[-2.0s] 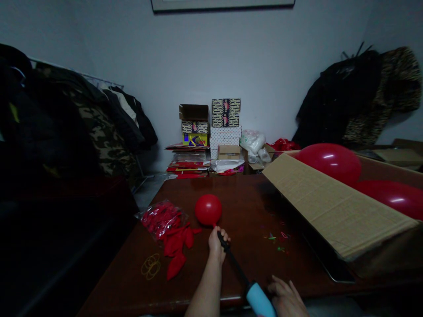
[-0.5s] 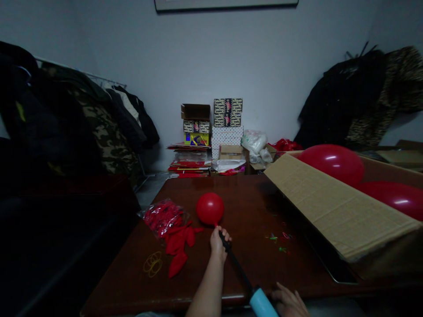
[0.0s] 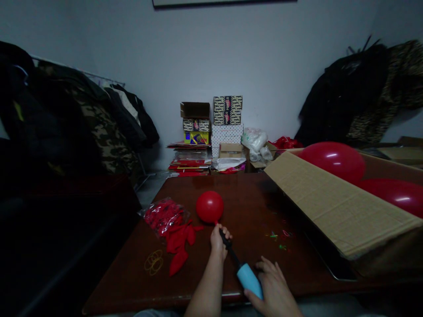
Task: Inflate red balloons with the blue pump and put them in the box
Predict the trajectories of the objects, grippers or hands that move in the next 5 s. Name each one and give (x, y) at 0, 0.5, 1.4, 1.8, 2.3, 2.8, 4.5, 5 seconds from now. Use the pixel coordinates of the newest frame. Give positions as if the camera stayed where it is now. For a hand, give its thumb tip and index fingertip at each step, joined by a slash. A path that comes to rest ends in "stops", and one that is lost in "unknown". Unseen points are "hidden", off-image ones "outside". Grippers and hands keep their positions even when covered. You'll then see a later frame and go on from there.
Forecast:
blue and black hand pump: (247, 276) (237, 260) (257, 292) (243, 268) (241, 265) (261, 298) (261, 302) (251, 283)
right hand: (249, 292)/(256, 280) (235, 262)/(241, 254) (263, 313)/(265, 301) (243, 275)/(248, 266) (241, 273)/(246, 268) (274, 310)/(271, 306) unknown

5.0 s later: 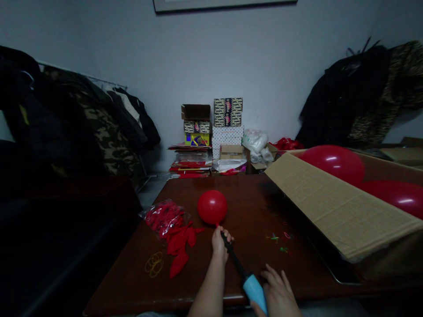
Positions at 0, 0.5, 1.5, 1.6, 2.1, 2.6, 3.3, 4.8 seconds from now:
blue and black hand pump: (252, 286) (238, 263) (261, 288) (258, 285) (243, 259) (243, 255) (264, 291) (258, 274)
left hand: (220, 224)/(222, 231) (220, 224)/(222, 230) (223, 218)/(224, 224) stops
right hand: (255, 302)/(260, 292) (239, 268)/(243, 262) (272, 303)/(271, 299) (265, 301)/(266, 292) (245, 263)/(249, 257) (243, 261)/(248, 255) (271, 311)/(272, 297) (262, 289)/(266, 277)

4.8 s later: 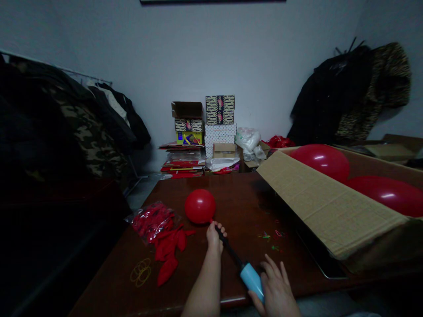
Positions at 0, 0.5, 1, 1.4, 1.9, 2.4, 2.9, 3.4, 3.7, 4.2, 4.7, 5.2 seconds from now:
blue and black hand pump: (249, 276) (251, 281) (232, 252) (234, 258) (258, 293) (241, 268) (232, 256) (257, 294) (258, 295) (245, 282) (231, 257) (241, 275)
right hand: (252, 291)/(257, 278) (255, 297)/(259, 283) (232, 257)/(237, 248) (235, 264)/(241, 255) outside/(271, 302) (243, 279)/(248, 271) (233, 261)/(238, 254) (260, 313)/(263, 297) unknown

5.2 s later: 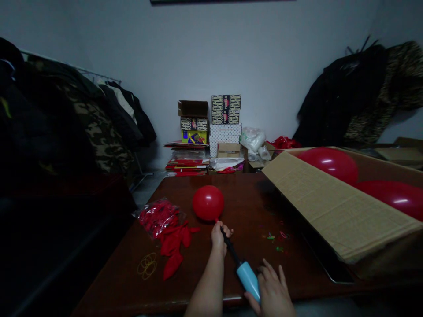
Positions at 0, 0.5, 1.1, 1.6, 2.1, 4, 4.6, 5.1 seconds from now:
blue and black hand pump: (246, 274) (253, 287) (237, 255) (253, 282) (260, 294) (256, 289) (237, 256) (245, 270)
right hand: (250, 292)/(255, 279) (256, 303)/(261, 291) (237, 259)/(242, 253) (258, 302)/(263, 287) (266, 314)/(271, 301) (265, 308)/(267, 297) (238, 261)/(243, 254) (248, 280)/(254, 273)

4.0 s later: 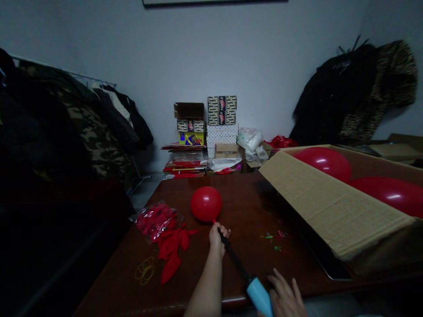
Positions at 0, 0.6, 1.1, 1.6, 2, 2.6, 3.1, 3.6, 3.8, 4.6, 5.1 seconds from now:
red balloon: (206, 204) (207, 204) (206, 204) (206, 204) (208, 196) (206, 196) (200, 195) (202, 205) (198, 208) (205, 208) (202, 208)
blue and black hand pump: (255, 290) (235, 257) (244, 271) (259, 291) (242, 259) (235, 251) (254, 280) (244, 272) (244, 269) (235, 259) (248, 285)
left hand: (219, 222)/(219, 227) (219, 221)/(220, 227) (218, 222)/(220, 228) (218, 218)/(218, 224) (216, 208)/(217, 215) (214, 205)/(214, 212) (212, 209)/(211, 214) (214, 219)/(214, 224) (213, 226)/(214, 228) (220, 224)/(221, 227) (214, 225)/(215, 229)
right hand: (263, 309)/(266, 297) (236, 263)/(241, 255) (246, 281)/(253, 273) (269, 311)/(270, 301) (244, 268)/(248, 256) (235, 260)/(241, 246) (265, 306)/(266, 285) (248, 286)/(251, 270) (248, 279)/(252, 264) (237, 264)/(241, 255) (254, 303)/(258, 289)

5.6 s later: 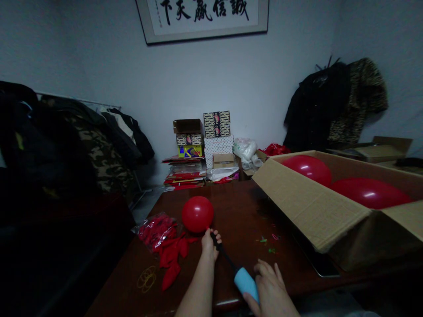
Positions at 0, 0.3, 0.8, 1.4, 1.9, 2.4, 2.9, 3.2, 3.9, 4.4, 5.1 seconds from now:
blue and black hand pump: (244, 280) (232, 265) (233, 277) (250, 291) (228, 265) (232, 269) (253, 300) (247, 289) (228, 267) (255, 304) (249, 295)
left hand: (211, 227)/(211, 231) (211, 229)/(212, 234) (209, 232)/(210, 238) (212, 232)/(212, 237) stops
right hand: (248, 293)/(251, 280) (233, 270)/(238, 260) (237, 290)/(241, 274) (257, 311)/(260, 295) (230, 270)/(234, 261) (233, 278)/(239, 272) outside/(267, 315) (254, 309)/(258, 296) (229, 273)/(234, 266) unknown

